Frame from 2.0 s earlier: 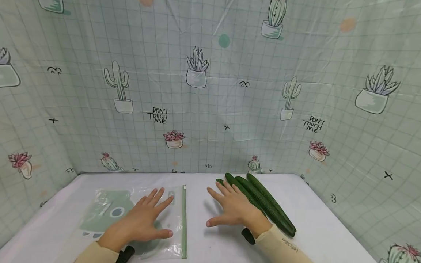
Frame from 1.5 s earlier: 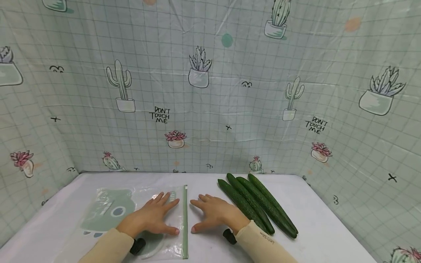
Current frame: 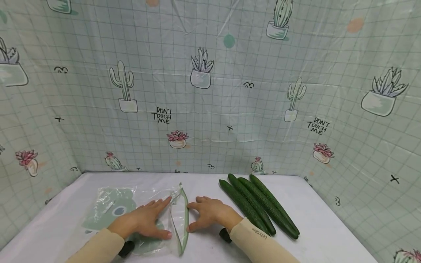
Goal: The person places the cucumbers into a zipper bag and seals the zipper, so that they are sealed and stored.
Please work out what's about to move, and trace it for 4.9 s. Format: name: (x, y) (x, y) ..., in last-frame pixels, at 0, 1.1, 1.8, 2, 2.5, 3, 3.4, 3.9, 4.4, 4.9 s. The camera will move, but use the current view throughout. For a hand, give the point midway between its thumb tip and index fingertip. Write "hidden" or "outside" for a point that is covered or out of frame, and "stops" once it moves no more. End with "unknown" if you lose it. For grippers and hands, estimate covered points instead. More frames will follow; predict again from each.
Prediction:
left hand: (174, 214) (182, 213) (179, 208) (179, 207) (179, 207) (180, 207) (180, 209) (181, 211) (177, 206) (175, 199)

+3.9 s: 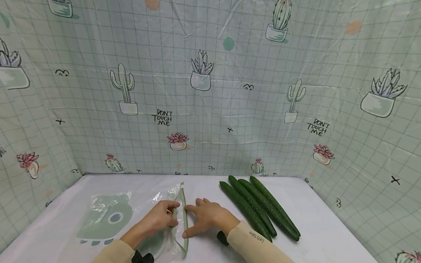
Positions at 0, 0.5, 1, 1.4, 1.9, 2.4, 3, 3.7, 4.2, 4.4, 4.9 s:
green cucumber: (247, 209) (247, 209) (247, 209) (247, 209) (247, 209) (247, 209) (247, 209) (244, 213) (240, 214) (233, 218) (231, 218)
left hand: (181, 213) (177, 208) (175, 200) (178, 203) stops
right hand: (185, 219) (185, 219) (185, 220) (185, 216) (216, 199) (233, 198) (235, 206) (237, 209) (234, 210) (228, 215) (229, 218)

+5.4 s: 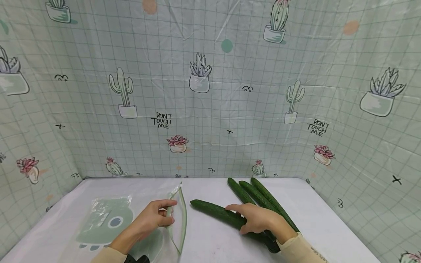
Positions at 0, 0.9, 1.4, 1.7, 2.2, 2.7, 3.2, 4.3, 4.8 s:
green cucumber: (230, 218) (230, 218) (230, 216) (232, 211) (220, 223) (200, 235) (199, 241) (181, 240) (179, 241)
right hand: (233, 219) (228, 217) (229, 213) (232, 209) (221, 223) (206, 234) (209, 240) (192, 238) (197, 240)

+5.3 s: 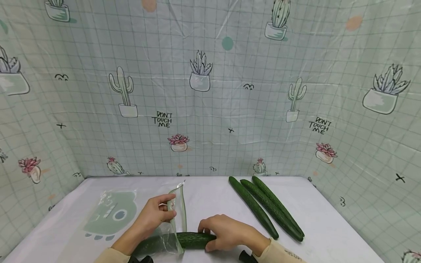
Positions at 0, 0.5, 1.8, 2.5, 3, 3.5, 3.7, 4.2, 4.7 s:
green cucumber: (178, 240) (153, 240) (139, 240) (135, 240) (128, 241) (121, 242) stops
right hand: (204, 239) (190, 236) (182, 234) (186, 232) (184, 233) (178, 233) (178, 233) (182, 234) (181, 230)

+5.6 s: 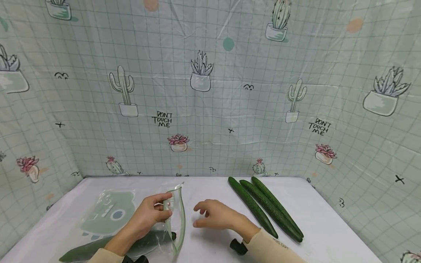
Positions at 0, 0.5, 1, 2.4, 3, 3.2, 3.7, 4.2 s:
green cucumber: (255, 205) (255, 205) (255, 205) (249, 209) (235, 213) (235, 214) (233, 212) (223, 212)
right hand: (195, 216) (229, 198) (241, 198) (245, 206) (234, 213) (232, 212) (230, 209) (224, 211)

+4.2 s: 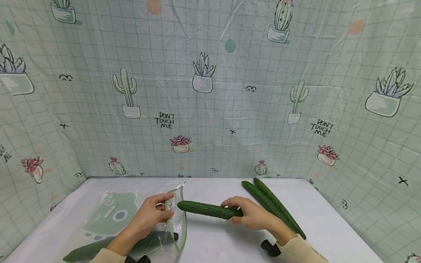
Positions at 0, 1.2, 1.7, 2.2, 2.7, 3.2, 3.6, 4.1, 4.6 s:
green cucumber: (225, 213) (182, 225) (181, 225) (180, 225) (178, 224) (153, 225) (151, 227) (151, 226) (140, 228)
right hand: (226, 212) (186, 222) (188, 223) (209, 221) (204, 223) (182, 224) (183, 225) (192, 227) (182, 225)

